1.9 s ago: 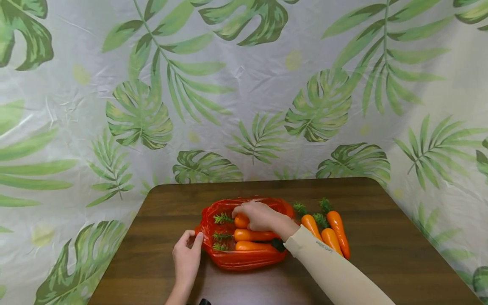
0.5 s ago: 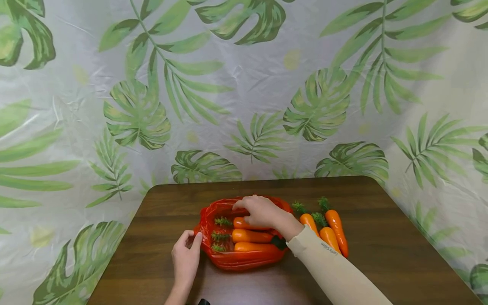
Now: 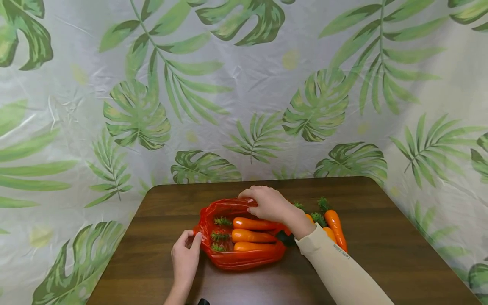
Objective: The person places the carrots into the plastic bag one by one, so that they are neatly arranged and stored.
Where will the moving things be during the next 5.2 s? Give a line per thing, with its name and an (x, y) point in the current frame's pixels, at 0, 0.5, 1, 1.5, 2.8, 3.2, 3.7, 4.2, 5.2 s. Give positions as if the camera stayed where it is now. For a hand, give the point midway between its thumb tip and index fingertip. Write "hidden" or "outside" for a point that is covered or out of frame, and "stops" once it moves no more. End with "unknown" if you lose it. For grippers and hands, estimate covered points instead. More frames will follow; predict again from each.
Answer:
right hand: (246, 204) (259, 199) (276, 196) (296, 195) (327, 207) (329, 212) (329, 214) (329, 216) (332, 204)

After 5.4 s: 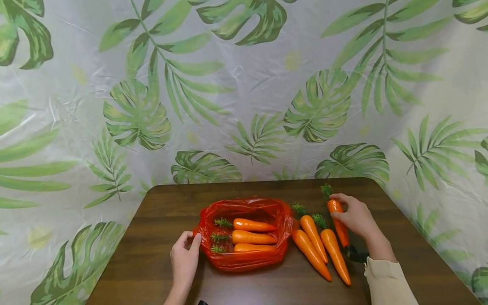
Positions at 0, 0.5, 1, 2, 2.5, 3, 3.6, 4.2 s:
orange carrot with green top: (339, 221) (335, 218) (330, 216) (314, 203) (301, 197) (292, 193) (278, 195) (263, 199)
right hand: (332, 204) (328, 201) (324, 200) (307, 188) (294, 183) (283, 180) (267, 182) (254, 191)

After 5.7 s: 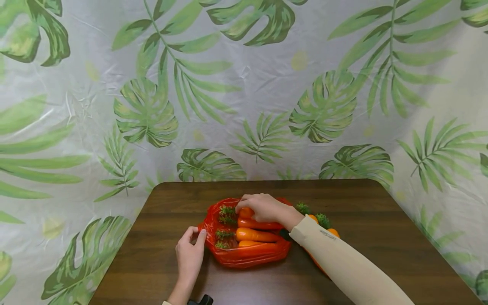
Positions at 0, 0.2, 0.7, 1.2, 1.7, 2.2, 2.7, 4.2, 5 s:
orange carrot with green top: (333, 234) (333, 234) (333, 234) (333, 234) (333, 234) (333, 234) (333, 234) (333, 234) (346, 255)
right hand: (248, 213) (247, 212) (244, 214) (245, 212) (255, 197) (269, 193) (283, 190) (324, 214) (329, 232)

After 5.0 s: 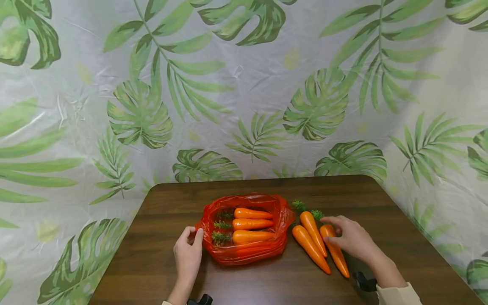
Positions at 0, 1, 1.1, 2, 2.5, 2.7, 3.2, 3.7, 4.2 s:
orange carrot with green top: (334, 247) (332, 247) (332, 248) (333, 240) (333, 237) (332, 235) (326, 227) (319, 221) (313, 216)
right hand: (324, 228) (324, 232) (324, 232) (327, 222) (327, 217) (326, 215) (323, 208) (318, 203) (313, 198)

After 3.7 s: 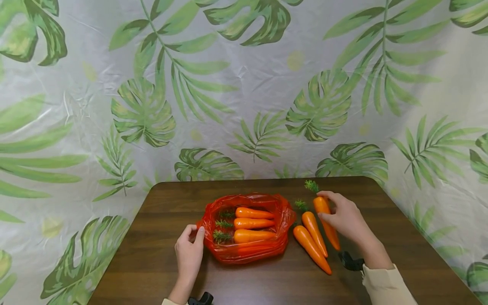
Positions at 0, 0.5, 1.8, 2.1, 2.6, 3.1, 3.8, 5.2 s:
orange carrot with green top: (326, 219) (321, 213) (303, 200) (297, 198) (287, 196) (278, 194) (264, 196) (258, 206)
right hand: (320, 204) (315, 198) (296, 185) (290, 183) (279, 183) (271, 182) (256, 187) (251, 208)

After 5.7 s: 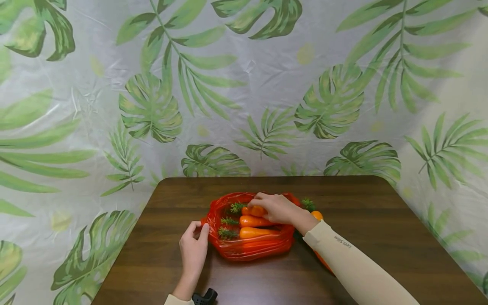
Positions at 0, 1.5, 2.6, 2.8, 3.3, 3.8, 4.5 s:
orange carrot with green top: (317, 217) (317, 217) (317, 217) (317, 217) (320, 234) (322, 232) (326, 231)
right hand: (257, 211) (282, 195) (315, 208) (316, 211) (316, 215) stops

